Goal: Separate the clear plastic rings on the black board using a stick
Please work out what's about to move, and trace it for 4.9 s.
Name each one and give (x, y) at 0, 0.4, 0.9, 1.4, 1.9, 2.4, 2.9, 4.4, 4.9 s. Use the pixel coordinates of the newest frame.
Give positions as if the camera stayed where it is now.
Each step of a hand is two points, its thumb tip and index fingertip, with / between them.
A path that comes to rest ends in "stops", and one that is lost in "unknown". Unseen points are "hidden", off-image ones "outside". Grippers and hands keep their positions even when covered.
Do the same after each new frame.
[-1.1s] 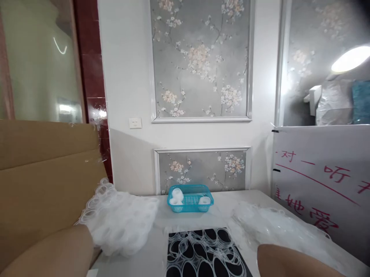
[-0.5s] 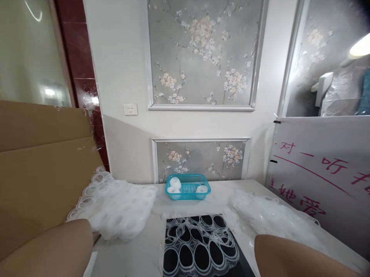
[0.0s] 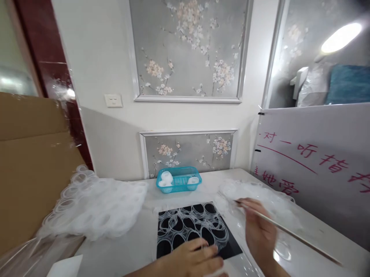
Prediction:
white stick with dark tip: (286, 230) (232, 211) (232, 212) (232, 213) (232, 211) (231, 212) (229, 213) hidden hidden
clear plastic ring sheet: (191, 229) (190, 227) (190, 234) (189, 227) (190, 227) (189, 226) (189, 226) (171, 226) (171, 226)
left hand: outside/(226, 270) (228, 258)/(220, 236) (204, 211)/(202, 204) (216, 245)/(214, 228) (220, 250)/(217, 233) stops
right hand: (239, 209)/(233, 205) (219, 213)/(218, 219) (220, 217)/(219, 223) stops

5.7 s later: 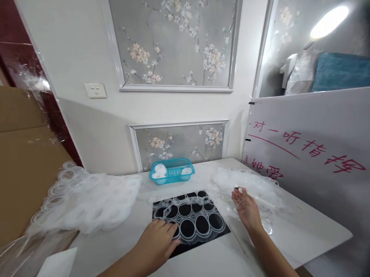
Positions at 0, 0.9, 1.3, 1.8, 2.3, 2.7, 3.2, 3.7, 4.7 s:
white stick with dark tip: (242, 191) (172, 222) (172, 241) (195, 185) (186, 215) (184, 221) (185, 225) (203, 198) (198, 242)
clear plastic ring sheet: (186, 215) (187, 218) (187, 218) (181, 222) (186, 217) (186, 217) (187, 218) (185, 221) (185, 216)
left hand: (178, 242)/(180, 229) outside/(167, 262) outside/(168, 261) outside/(166, 263) outside/(177, 257) outside/(177, 258) outside/(178, 258) outside/(178, 256) outside/(194, 246)
right hand: (243, 189)/(240, 189) (161, 240)/(160, 243) (161, 247)/(159, 252) (181, 185)/(178, 185) (174, 229)/(175, 235) (173, 236)/(173, 242) (174, 237)/(172, 242) (193, 199)/(188, 201) (190, 240)/(185, 242)

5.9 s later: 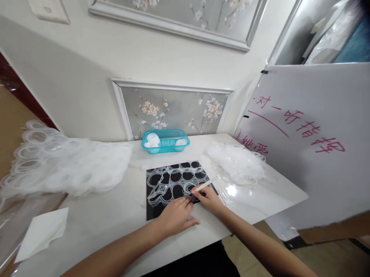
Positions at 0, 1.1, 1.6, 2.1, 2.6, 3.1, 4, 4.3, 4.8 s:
white stick with dark tip: (202, 186) (232, 161) (212, 185) (212, 196) (247, 153) (245, 159) (207, 135) (185, 134) (179, 138)
clear plastic ring sheet: (176, 183) (177, 183) (176, 183) (177, 184) (178, 184) (168, 170) hidden hidden hidden
small bunch of clear plastic rings: hidden hidden hidden hidden hidden hidden (197, 148) (171, 148) (166, 149)
left hand: (199, 225)/(193, 204) (200, 222)/(193, 203) (211, 220)/(205, 198) (212, 226)/(207, 197) (203, 215)/(204, 199) (180, 157)/(177, 156) (175, 143)/(174, 139) (150, 144)/(151, 140) (166, 149)/(164, 143)
right hand: (193, 191)/(191, 194) (217, 161)/(212, 164) (206, 186)/(205, 193) (206, 195)/(201, 195) (233, 151)/(227, 153) (230, 155)/(224, 158) (212, 133)/(207, 134) (184, 127)/(181, 128) (171, 135)/(165, 135)

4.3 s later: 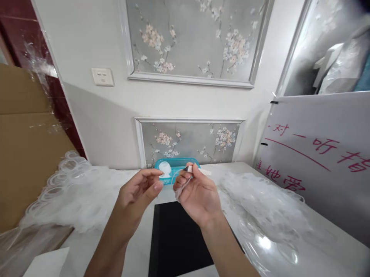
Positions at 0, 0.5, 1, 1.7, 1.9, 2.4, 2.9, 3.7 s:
white stick with dark tip: (197, 171) (190, 174) (196, 173) (211, 166) (206, 167) (192, 177) (191, 175) (198, 177)
small bunch of clear plastic rings: (182, 187) (177, 185) (181, 187) (189, 188) (188, 189) (174, 194) (179, 190) (178, 175)
left hand: (160, 183)/(162, 176) (177, 185)/(175, 177) (179, 192)/(178, 205) (179, 202)/(180, 214) (179, 202)/(179, 214) (177, 186)/(178, 193) (180, 196)/(178, 207) (174, 186)/(176, 175)
right hand: (195, 164)/(192, 165) (183, 171)/(176, 170) (191, 169)/(185, 172) (214, 161)/(207, 166) (212, 161)/(205, 165) (186, 174)/(178, 176) (183, 171)/(175, 174) (179, 188)/(170, 189)

